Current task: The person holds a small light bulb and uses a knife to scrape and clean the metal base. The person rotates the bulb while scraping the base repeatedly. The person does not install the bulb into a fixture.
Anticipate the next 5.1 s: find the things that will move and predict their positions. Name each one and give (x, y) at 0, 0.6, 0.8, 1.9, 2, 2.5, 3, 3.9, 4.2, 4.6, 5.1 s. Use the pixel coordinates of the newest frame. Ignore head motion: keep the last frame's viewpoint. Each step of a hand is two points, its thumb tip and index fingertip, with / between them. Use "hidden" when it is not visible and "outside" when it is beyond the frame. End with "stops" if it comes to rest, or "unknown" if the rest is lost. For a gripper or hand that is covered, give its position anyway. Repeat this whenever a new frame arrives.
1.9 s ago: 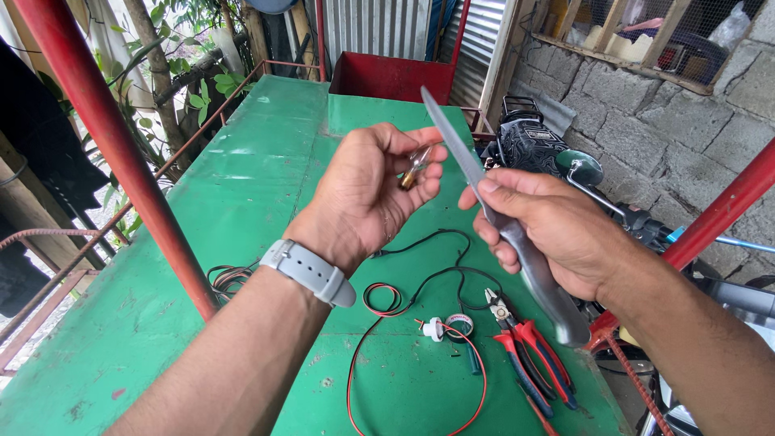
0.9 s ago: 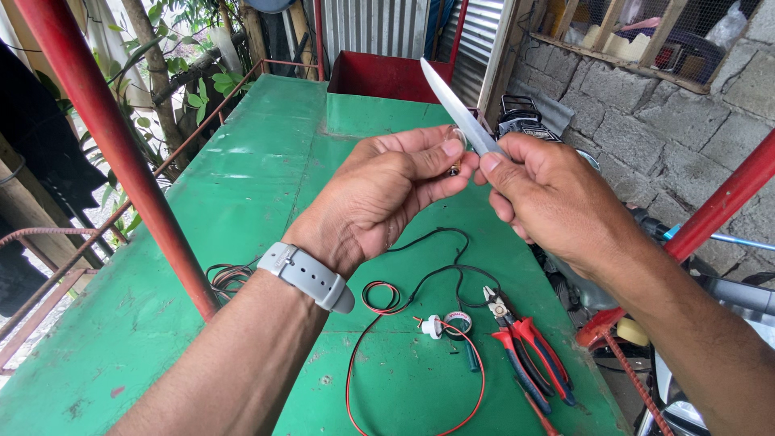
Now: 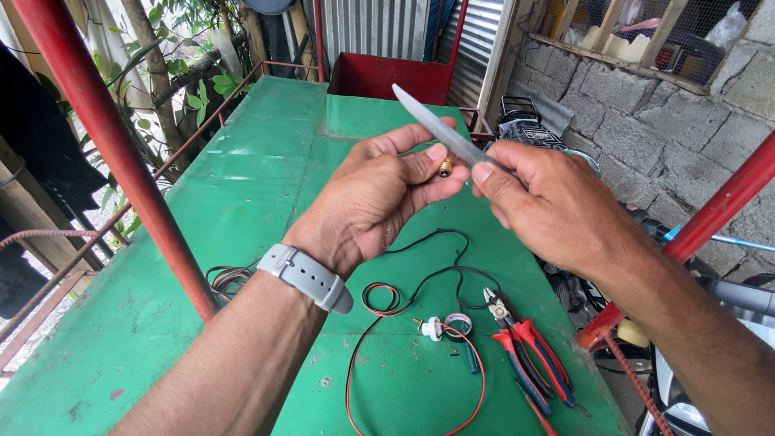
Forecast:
left hand: (435, 145)/(454, 129) (447, 150)/(469, 140) (447, 149)/(468, 139) (448, 150)/(467, 145) (446, 150)/(465, 143) stops
right hand: (481, 172)/(488, 197) (481, 170)/(502, 198) (483, 168)/(499, 191) (476, 163)/(491, 173) (476, 167)/(492, 177) (476, 169)/(490, 174) (477, 169)/(491, 183) (475, 174)/(481, 187) (474, 179)/(486, 194) (480, 171)/(482, 189) (471, 169)/(483, 183)

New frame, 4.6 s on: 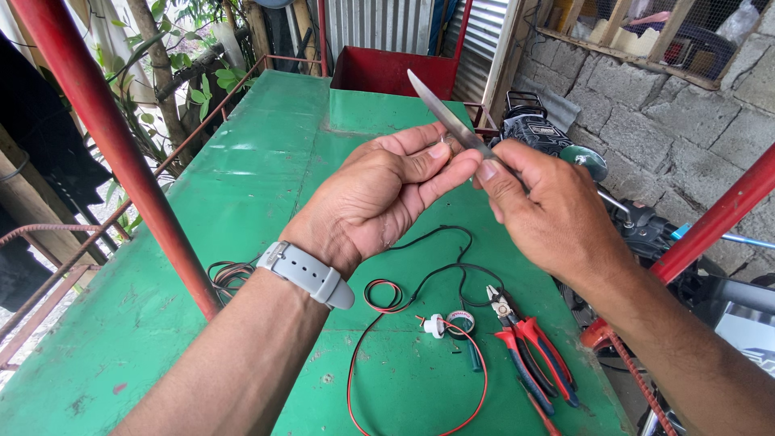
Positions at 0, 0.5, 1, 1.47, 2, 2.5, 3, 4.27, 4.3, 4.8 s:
steel kitchen knife: (477, 145) (472, 146) (473, 147) (475, 145) (475, 146) (479, 129) (480, 124) (479, 129) (480, 128) (497, 118)
left hand: (437, 142)/(464, 133) (437, 139)/(466, 134) (438, 146)/(463, 130) (445, 151)/(470, 138) (441, 150)/(462, 124) (452, 142)/(471, 120) (462, 135)/(482, 117) (455, 142)/(472, 125) (453, 141)/(470, 121) (442, 134)/(478, 112)
right hand: (484, 167)/(485, 185) (474, 165)/(486, 178) (478, 165)/(490, 169) (483, 160)/(495, 169) (482, 162)/(493, 172) (479, 146)/(496, 174) (482, 143)/(499, 177) (474, 150)/(496, 181) (473, 148)/(500, 182) (498, 130)/(477, 154)

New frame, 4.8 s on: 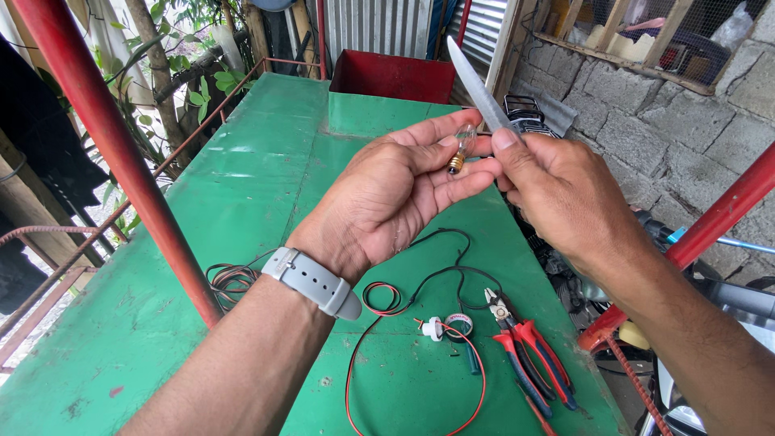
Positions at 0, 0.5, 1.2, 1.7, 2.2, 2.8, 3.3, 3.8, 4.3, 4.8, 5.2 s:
steel kitchen knife: (499, 121) (486, 135) (486, 134) (486, 136) (481, 144) (482, 141) (487, 137) (483, 140) (479, 137) (474, 141) (482, 138)
left hand: (445, 136)/(480, 115) (446, 133)/(476, 127) (442, 137)/(467, 123) (445, 138)/(472, 131) (453, 139)/(473, 150) (446, 137)/(472, 141) (443, 139)/(476, 130) (444, 138)/(470, 137) (446, 135)/(476, 135) (437, 131)/(467, 123) (440, 141)/(471, 126)
right hand: (500, 133)/(479, 157) (474, 152)/(492, 189) (475, 155)/(502, 190) (472, 157)/(498, 186) (473, 163)/(486, 185) (474, 160)/(495, 193) (477, 159)/(502, 193) (477, 160)/(497, 190) (486, 160)/(497, 186) (488, 163)/(506, 200) (488, 153)/(492, 189)

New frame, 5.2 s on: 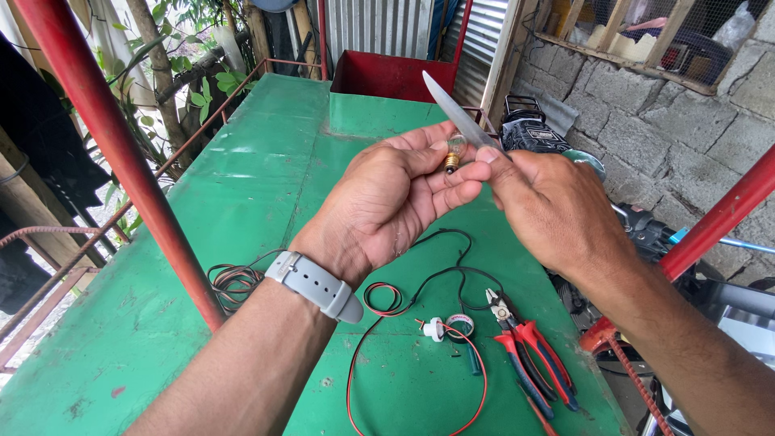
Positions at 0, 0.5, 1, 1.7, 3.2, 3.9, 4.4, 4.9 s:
steel kitchen knife: (481, 139) (480, 142) (482, 138) (497, 124) (498, 179) (505, 182) stops
small glass light bulb with brass base: (455, 151) (448, 153) (447, 151) (447, 140) (437, 142) (432, 143) (434, 145) (439, 140)
left hand: (438, 142)/(469, 128) (441, 137)/(470, 145) (437, 135)/(468, 138) (442, 125)/(465, 112) (442, 121)/(447, 104) (442, 116)/(448, 114) (440, 113)/(448, 117) (438, 115)/(449, 124)
right hand: (486, 155)/(491, 190) (487, 159)/(495, 188) (486, 152)/(500, 196) (501, 133)/(481, 149) (483, 150)/(457, 107) (483, 142)/(453, 121) (488, 144)/(457, 122) (497, 145)/(468, 130)

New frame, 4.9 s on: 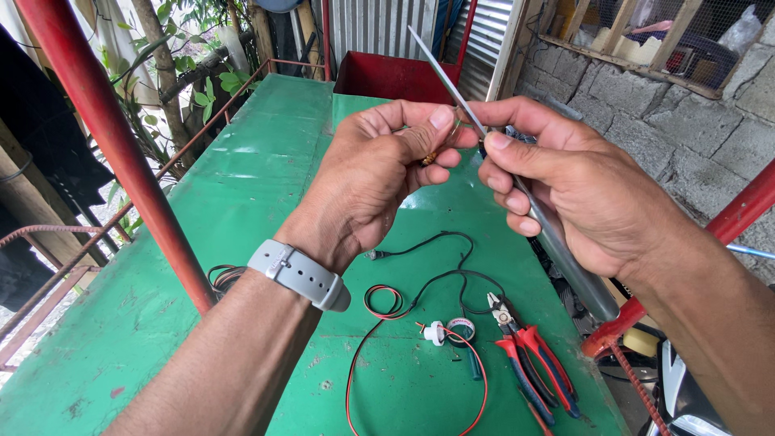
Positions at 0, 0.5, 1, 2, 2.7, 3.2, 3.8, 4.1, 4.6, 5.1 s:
small glass light bulb with brass base: (443, 138) (440, 140) (440, 138) (432, 141) (461, 127) (459, 125) (453, 126) (455, 126) (457, 121) (461, 118)
left hand: (442, 113)/(453, 122) (438, 112)/(452, 122) (437, 111)/(451, 119) (430, 100)/(448, 122) (444, 127)/(465, 116) (447, 128)/(454, 117) (453, 135)/(451, 112) (453, 134)/(451, 111) (452, 128)/(452, 111) (446, 115)/(454, 110)
right hand: (502, 143)/(473, 129) (487, 145)/(455, 121) (493, 143)/(462, 122) (486, 152)/(458, 122) (516, 135)/(488, 120) (490, 150)/(466, 125) (484, 141)/(461, 120) (488, 139)/(464, 118) (503, 130)/(480, 120) (504, 130)/(478, 116)

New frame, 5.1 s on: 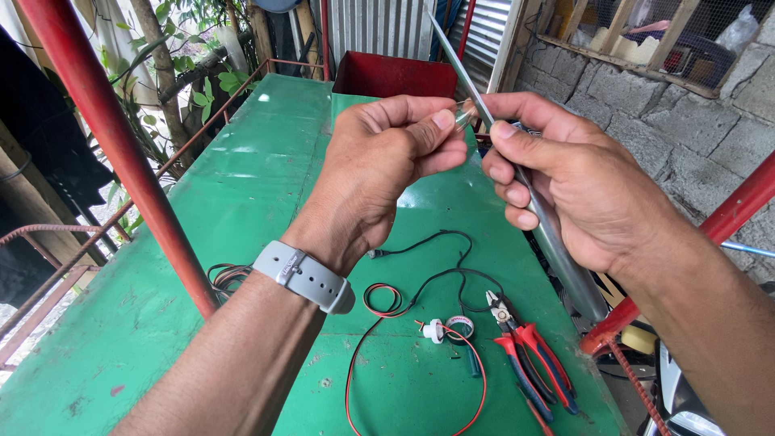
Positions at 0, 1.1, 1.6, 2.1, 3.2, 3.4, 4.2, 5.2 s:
left hand: (446, 113)/(454, 109) (437, 92)/(438, 116) (434, 91)/(438, 117) (429, 93)/(435, 120) (456, 109)/(465, 120) (451, 109)/(463, 116) (447, 105)/(462, 120) (442, 98)/(460, 125)

